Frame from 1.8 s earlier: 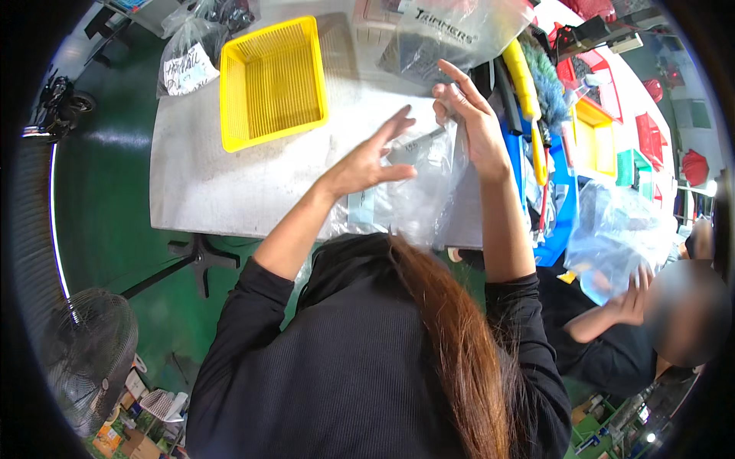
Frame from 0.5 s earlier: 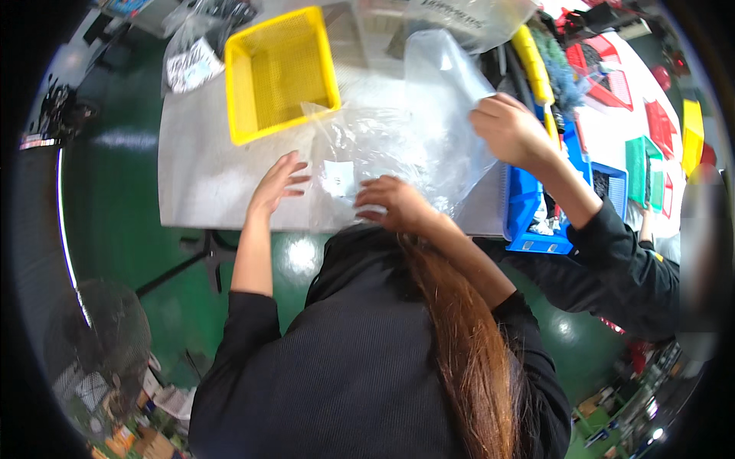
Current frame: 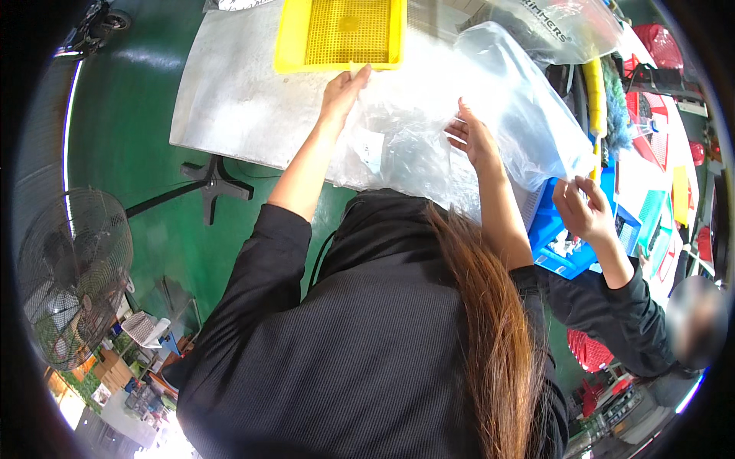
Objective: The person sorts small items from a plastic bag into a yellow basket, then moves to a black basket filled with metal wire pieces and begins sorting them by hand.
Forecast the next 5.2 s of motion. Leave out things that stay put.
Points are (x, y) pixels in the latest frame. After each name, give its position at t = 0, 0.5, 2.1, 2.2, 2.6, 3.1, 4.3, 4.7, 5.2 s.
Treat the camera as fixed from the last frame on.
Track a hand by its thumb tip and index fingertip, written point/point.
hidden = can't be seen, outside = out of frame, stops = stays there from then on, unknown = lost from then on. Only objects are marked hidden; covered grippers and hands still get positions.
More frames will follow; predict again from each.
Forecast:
clear plastic bag with pale blue label: (402, 132) (391, 116) (395, 58) (395, 58) (389, 61) (380, 57) (361, 48) (378, 46) (378, 46)
left hand: (369, 70)/(364, 75) (329, 53)/(335, 66) (328, 89)/(327, 93) (325, 90)/(324, 93) (312, 101)/(313, 101) (319, 111)/(316, 107) (280, 25)/(288, 28) (315, 81)/(294, 76) (335, 103)/(336, 109)
right hand: (462, 101)/(455, 113) (452, 79)/(448, 88) (463, 62)/(454, 70) (465, 64)/(456, 72) (436, 17)/(449, 8) outside (446, 63)/(446, 65) (458, 62)/(449, 69) (462, 54)/(463, 68)

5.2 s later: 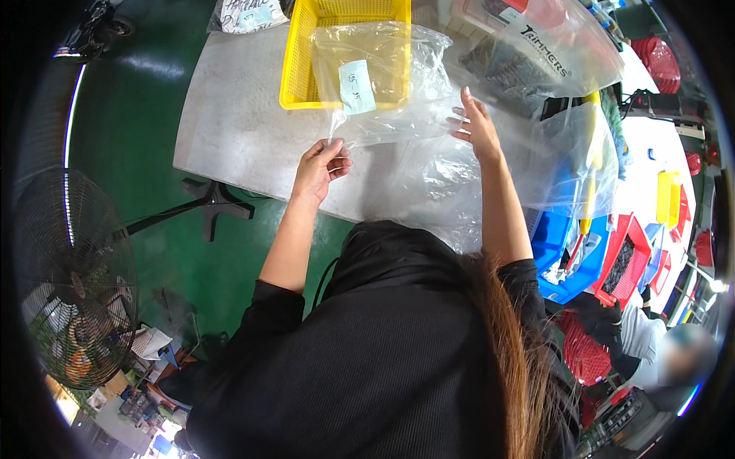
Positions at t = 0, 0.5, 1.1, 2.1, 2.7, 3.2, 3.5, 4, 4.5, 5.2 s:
clear plastic bag with pale blue label: (381, 83) (409, 71) (516, 158) (463, 196) (443, 192) (443, 197) (442, 205) (468, 236) (500, 272) (472, 155)
clear plastic bag with pale blue label: (431, 201) (431, 201) (431, 201) (431, 201) (431, 201) (435, 213) (437, 222) (460, 242) (492, 278) (465, 168)
large translucent plastic bag: (546, 155) (546, 155) (546, 155) (546, 155) (546, 155) (546, 155) (546, 155) (566, 205) (531, 200) (390, 209)
left hand: (338, 141)/(339, 147) (381, 230)/(401, 200) (407, 154)/(401, 159) (424, 161)/(433, 158) (402, 170)/(397, 171) (406, 177)/(401, 174) (397, 170)/(401, 163) (469, 120)/(460, 116) (483, 186)/(492, 181) (361, 229)/(356, 225)
right hand: (464, 91)/(464, 102) (450, 58)/(461, 35) (568, 161)/(545, 126) (488, 236)/(483, 224) (466, 232)/(482, 226) (446, 155)/(458, 137) (450, 166)/(458, 157) (489, 242)/(503, 237) (532, 282)/(547, 277) (501, 120)/(509, 110)

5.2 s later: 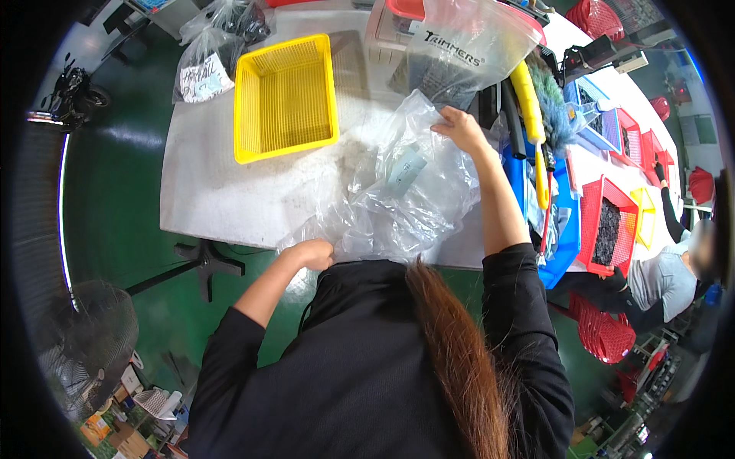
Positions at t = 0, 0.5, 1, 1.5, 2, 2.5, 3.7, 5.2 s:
clear plastic bag with pale blue label: (416, 170) (414, 165) (414, 166) (421, 160) (418, 169) (424, 153) (429, 136) (424, 136)
clear plastic bag with pale blue label: (413, 184) (414, 167) (413, 166) (419, 159) (415, 172) (422, 158) (429, 141) (419, 160)
large translucent plastic bag: (345, 235) (368, 188) (368, 188) (368, 188) (368, 188) (368, 188) (368, 188) (427, 242)
Trimmers bag of dark parts: (457, 55) (457, 55) (453, 53) (454, 53) (454, 53) (490, 21) (457, 56) (455, 101)
left hand: (328, 260)/(325, 258) (409, 216)/(423, 189) (398, 213)/(421, 186) (401, 156)/(410, 141) (401, 128)/(389, 114) (403, 109)/(397, 107) (384, 93)/(385, 85) (368, 225)/(371, 202)
right hand: (434, 129)/(440, 118) (458, 54)/(464, 37) (483, 23)/(490, 1) (467, 78)/(488, 59) (480, 25)/(486, 15) (579, 1)/outside (496, 25)/(501, 15) (501, 189)/(501, 184)

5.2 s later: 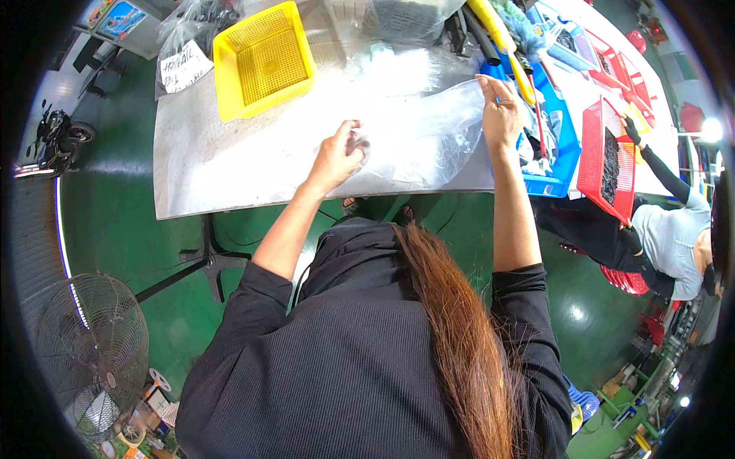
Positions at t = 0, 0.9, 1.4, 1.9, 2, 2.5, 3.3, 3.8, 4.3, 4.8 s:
large translucent plastic bag: (419, 138) (424, 143) (403, 130) (400, 137) (396, 138) (367, 142) (386, 151) (391, 156) (347, 171) (465, 158)
left hand: (359, 147)/(358, 125) (324, 101)/(310, 84) (341, 72)/(338, 76) (340, 87)/(340, 94) (325, 96)/(328, 106) (301, 117)/(303, 126) (359, 197)/(360, 205) (348, 206)/(346, 214) (260, 149)/(244, 120) (400, 133)/(411, 130)
right hand: (481, 81)/(480, 79) (461, 76)/(463, 79) (427, 93)/(420, 70) (434, 100)/(438, 95) (441, 98)/(449, 101) (425, 122)/(432, 127) (446, 123)/(449, 131) (454, 162)/(465, 150) (402, 179)/(392, 155) (403, 177)/(397, 155)

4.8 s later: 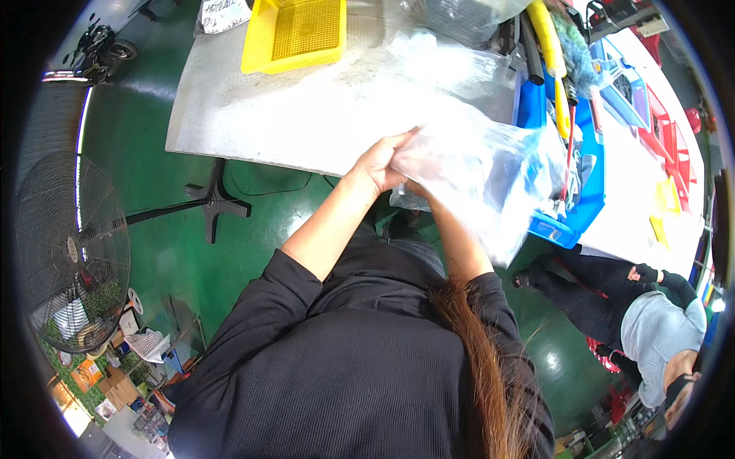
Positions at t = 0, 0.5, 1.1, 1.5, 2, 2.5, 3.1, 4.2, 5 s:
large translucent plastic bag: (477, 172) (431, 152) (427, 170) (434, 164) (459, 174) (427, 165) (423, 176) (365, 96) (234, 297)
left hand: (411, 126)/(426, 126) (365, 122)/(372, 120) (372, 123)/(375, 121) (383, 129)/(392, 126) (493, 139)/(470, 106) (482, 190)/(472, 137) (375, 160)/(372, 158) (210, 141)/(178, 106) (196, 311)/(178, 278)
right hand: (410, 173)/(411, 148) (421, 194)/(421, 174) (454, 181)/(446, 180) (452, 169)/(452, 161) (449, 163)/(451, 152) (439, 170)/(439, 156) (465, 158)/(479, 146) (549, 95)/(508, 76) (232, 273)/(226, 284)

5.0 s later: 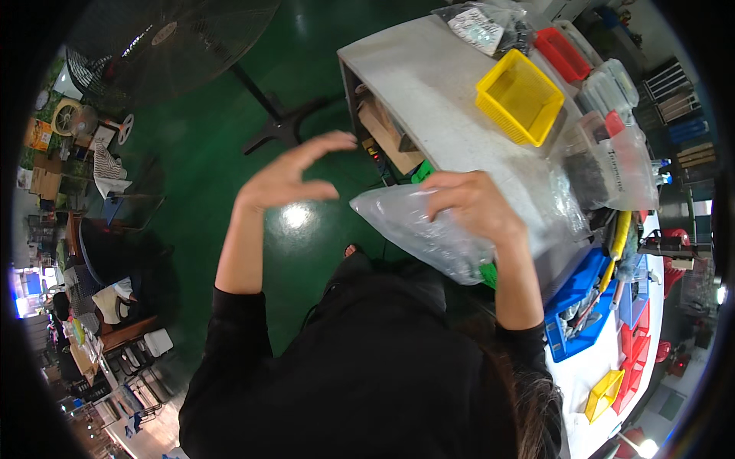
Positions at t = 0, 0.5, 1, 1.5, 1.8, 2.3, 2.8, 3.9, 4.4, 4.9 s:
large translucent plastic bag: (425, 227) (338, 184) (349, 145) (359, 130) (347, 134) (322, 162) (326, 151) (434, 102) hidden hidden
plastic-wrapped stack of cardboard cards: hidden hidden (407, 101) (407, 101) (407, 101) (433, 80) (440, 73) (488, 101) (452, 78) (440, 89)
left hand: (333, 196)/(350, 151) (325, 182)/(327, 179) (338, 140)/(339, 138) (340, 153)/(340, 147) (328, 151)/(326, 147) (306, 167)/(303, 164) (303, 155)/(306, 152) (419, 84)/(413, 81) (414, 78)/(409, 75) (410, 82)/(402, 73)
right hand: (457, 210)/(438, 212) (375, 164)/(351, 171) (359, 145)/(359, 137) (366, 131)/(371, 123) (373, 125)/(380, 116) (455, 87)/(456, 98) (469, 86)/(466, 91) (516, 105)/(515, 104) (488, 101)/(489, 101) (451, 105)/(455, 108)

